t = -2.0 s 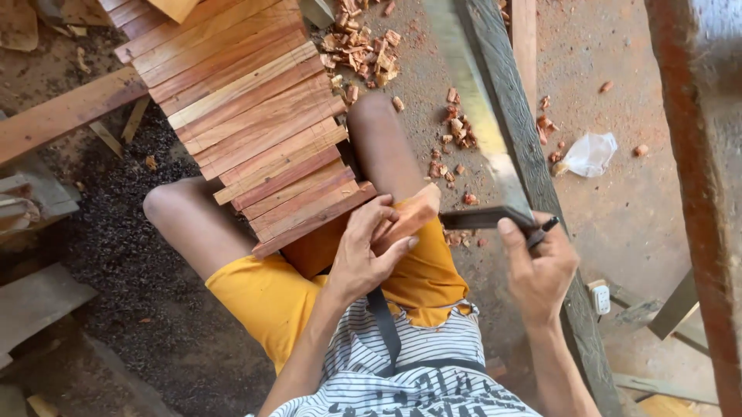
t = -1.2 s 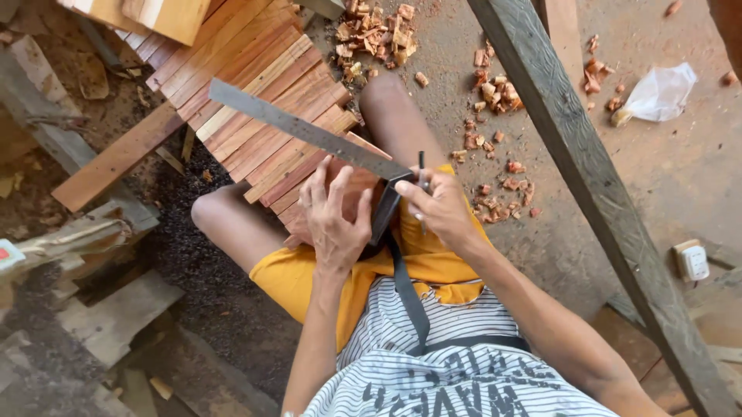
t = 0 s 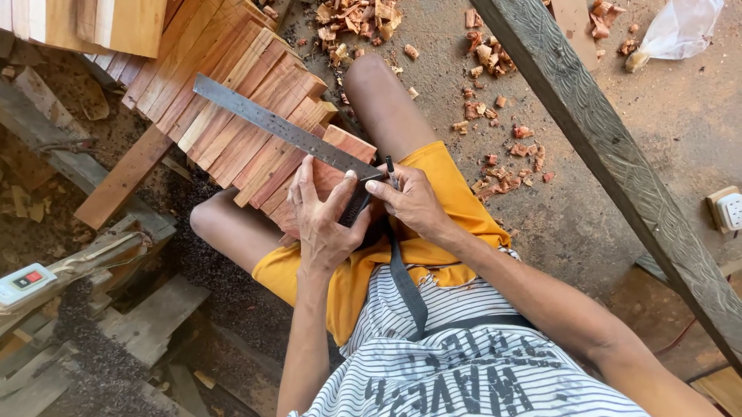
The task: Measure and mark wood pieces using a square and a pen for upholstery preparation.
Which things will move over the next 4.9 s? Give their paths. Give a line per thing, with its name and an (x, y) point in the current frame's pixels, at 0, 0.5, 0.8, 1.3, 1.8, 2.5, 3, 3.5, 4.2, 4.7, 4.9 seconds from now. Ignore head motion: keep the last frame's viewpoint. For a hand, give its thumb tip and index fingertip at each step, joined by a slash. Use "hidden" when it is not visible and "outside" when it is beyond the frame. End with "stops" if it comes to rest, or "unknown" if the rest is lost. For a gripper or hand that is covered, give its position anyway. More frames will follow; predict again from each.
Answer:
pen with black cap: (392, 174) (392, 174) (392, 174) (393, 173) (396, 166) (397, 165) (398, 165) (398, 165) (361, 127) (417, 144) (385, 161)
right hand: (370, 186)/(369, 184) (369, 186)/(366, 184) (368, 187)/(365, 184) (368, 186)/(365, 184) (373, 176)/(370, 176) (373, 177)/(368, 173) (374, 175)/(368, 174) (374, 174)/(370, 175) (357, 122)/(349, 118) (394, 143)/(413, 156) (373, 173)/(387, 183)

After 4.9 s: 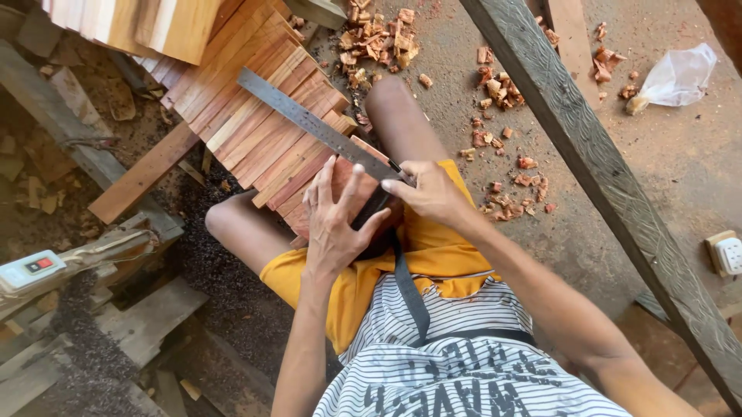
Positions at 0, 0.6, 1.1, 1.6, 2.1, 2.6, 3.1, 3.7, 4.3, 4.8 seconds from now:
steel try square with black handle: (344, 147) (368, 136) (294, 169) (291, 170) (289, 169) (292, 169) (291, 159) (507, 138) (512, 184) (523, 135)
pen with black cap: (401, 173) (433, 177) (381, 191) (382, 192) (382, 189) (390, 195) (354, 194) (534, 188) (530, 233) (537, 187)
reddish wood block: (350, 183) (328, 194) (331, 202) (329, 202) (328, 201) (340, 194) (310, 207) (386, 71) hidden hidden
left hand: (383, 212)/(366, 173) (334, 213)/(317, 193) (356, 231)/(351, 201) (354, 230)/(352, 204) (352, 228)/(352, 202) (354, 230)/(350, 204) (336, 221)/(318, 186) (395, 129)/(352, 80) unknown
right hand: (389, 182)/(402, 193) (414, 190)/(414, 195) (367, 206)/(359, 203) (367, 208)/(358, 206) (365, 208)/(359, 205) (386, 203)/(375, 192) (342, 201)/(336, 201) (515, 192)/(504, 201) (510, 226)/(500, 233) (526, 177)/(520, 185)

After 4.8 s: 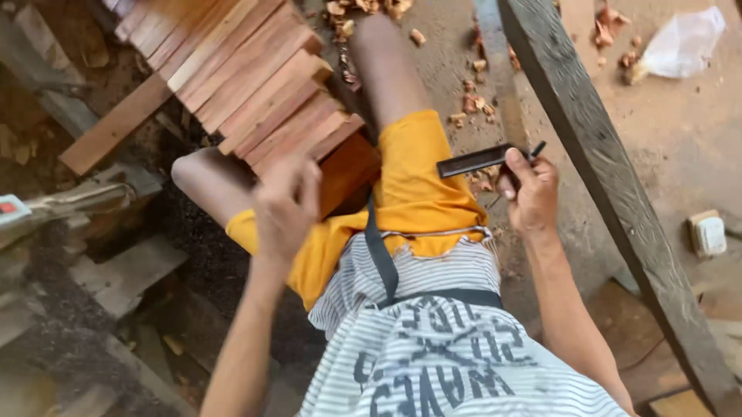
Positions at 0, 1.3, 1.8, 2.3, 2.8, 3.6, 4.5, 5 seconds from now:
steel try square with black handle: (510, 116) (358, 135) (327, 124) (324, 123) (323, 119) (323, 120) (507, 112) (407, 191)
pen with black cap: (522, 168) (425, 167) (388, 160) (388, 155) (411, 133) (403, 128) (512, 148) (430, 185)
orange-brown wood block: hidden (349, 154) (335, 147) (337, 148) (336, 148) (334, 150) (371, 175) (369, 164)
left hand: (313, 174)/(313, 172) (360, 181)/(339, 140) (366, 186)/(352, 148) (364, 183)/(357, 150) (364, 181)/(356, 151) (363, 183)/(354, 153) (362, 198)/(346, 171) (349, 178)/(342, 153)
right hand: (511, 157)/(506, 166) (398, 172)/(410, 183) (368, 161)/(368, 167) (366, 161)/(369, 166) (394, 131)/(384, 136) (377, 125)/(391, 134) (480, 150)/(479, 126) (440, 191)/(417, 177)

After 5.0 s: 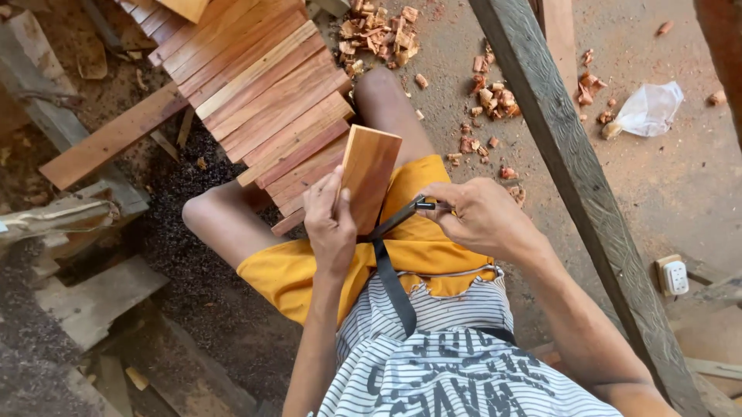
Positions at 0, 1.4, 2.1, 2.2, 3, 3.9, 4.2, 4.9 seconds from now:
steel try square with black handle: (408, 211) (385, 156) (390, 154) (393, 153) (404, 157) (390, 136) (371, 161) (366, 185)
pen with black cap: (431, 206) (410, 138) (455, 124) (460, 135) (490, 164) (455, 193) (430, 202) (440, 101)
orange-brown wood block: (366, 180) (368, 177) (371, 174) (372, 174) (379, 174) (331, 179) (321, 175) (320, 171)
left hand: (344, 192)/(339, 166) (348, 173)/(330, 157) (349, 170)/(334, 154) (350, 170)/(335, 153) (353, 170)/(337, 154) (326, 200)/(295, 166) (340, 186)/(278, 139) (323, 177)/(297, 162)
right hand: (441, 212)/(419, 197) (401, 149)/(392, 138) (450, 101)/(434, 106) (459, 114)/(440, 120) (472, 155)/(468, 164) (431, 188)/(430, 199) (412, 199)/(412, 213) (418, 92)/(402, 93)

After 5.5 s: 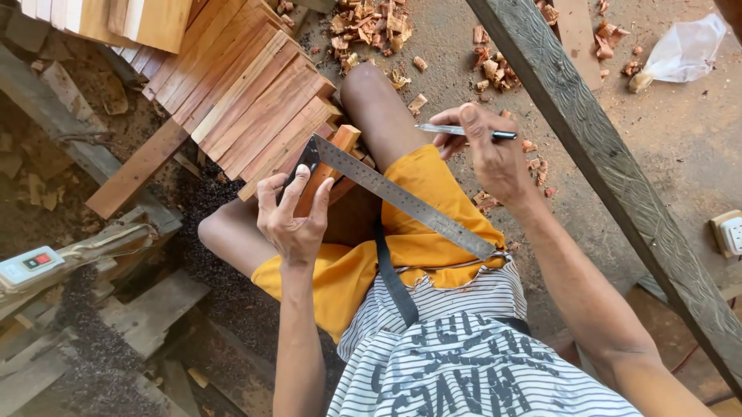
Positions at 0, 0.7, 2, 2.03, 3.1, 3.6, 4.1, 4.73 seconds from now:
steel try square with black handle: (371, 180) (367, 179) (363, 179) (362, 179) (387, 151) (485, 152) (464, 128) (444, 126)
pen with black cap: (466, 131) (427, 151) (404, 173) (403, 169) (488, 130) (508, 139) (471, 127) (450, 123)
left hand: (328, 181)/(303, 167) (327, 183)/(302, 167) (328, 185)/(303, 171) (329, 185)/(303, 171) (371, 176)/(337, 132) (320, 163)/(303, 140) (336, 265)/(323, 252) (309, 256)/(306, 254)
right hand: (469, 109)/(436, 124) (412, 144)/(397, 139) (391, 170)/(387, 145) (388, 166)/(384, 145) (455, 130)/(450, 162) (470, 153)/(478, 136) (456, 137)/(466, 143) (436, 125)/(447, 125)

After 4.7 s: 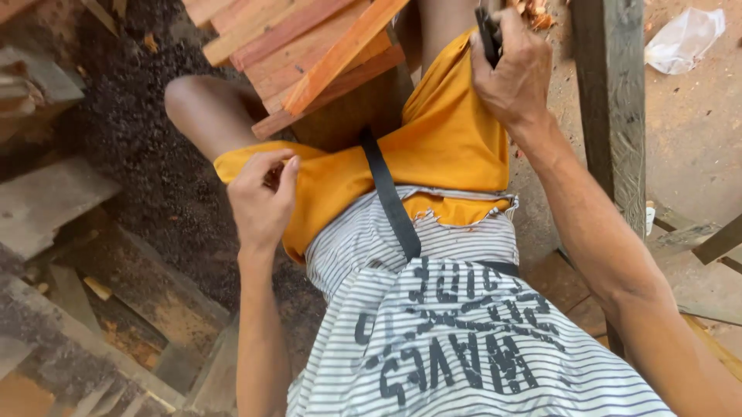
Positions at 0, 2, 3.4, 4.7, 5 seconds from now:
steel try square with black handle: (487, 35) (547, 67) outside (397, 44) (404, 49)
pen with black cap: (496, 32) (566, 128) (572, 51) (431, 0) (429, 7)
orange-brown wood block: (342, 56) (342, 56) (350, 2) (366, 58) (379, 64)
left hand: (290, 157)/(285, 154) (707, 399)/outside (358, 48)/outside (321, 68)/(313, 30) (350, 64)/(331, 33)
right hand: (479, 30)/(491, 35) (545, 116)/(548, 118) (526, 54)/(520, 47) (414, 32)/(407, 14) (416, 35)/(411, 16)

